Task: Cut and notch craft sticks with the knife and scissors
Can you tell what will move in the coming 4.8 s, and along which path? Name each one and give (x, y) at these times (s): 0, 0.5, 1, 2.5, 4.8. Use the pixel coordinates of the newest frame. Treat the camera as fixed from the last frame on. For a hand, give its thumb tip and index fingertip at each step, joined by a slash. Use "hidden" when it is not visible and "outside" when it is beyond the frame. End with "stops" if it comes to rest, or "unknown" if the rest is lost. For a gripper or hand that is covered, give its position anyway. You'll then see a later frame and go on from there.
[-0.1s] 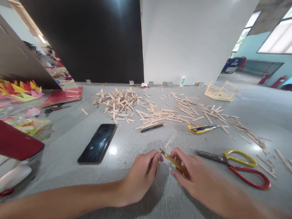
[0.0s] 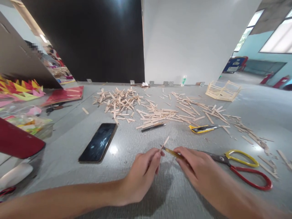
left hand: (158, 153)/(162, 164) (160, 156)/(162, 171) (162, 161)/(162, 175) (161, 162)/(160, 173) (176, 156)/(174, 151)
right hand: (176, 159)/(174, 162) (171, 163)/(178, 181) (177, 164)/(172, 167) unknown

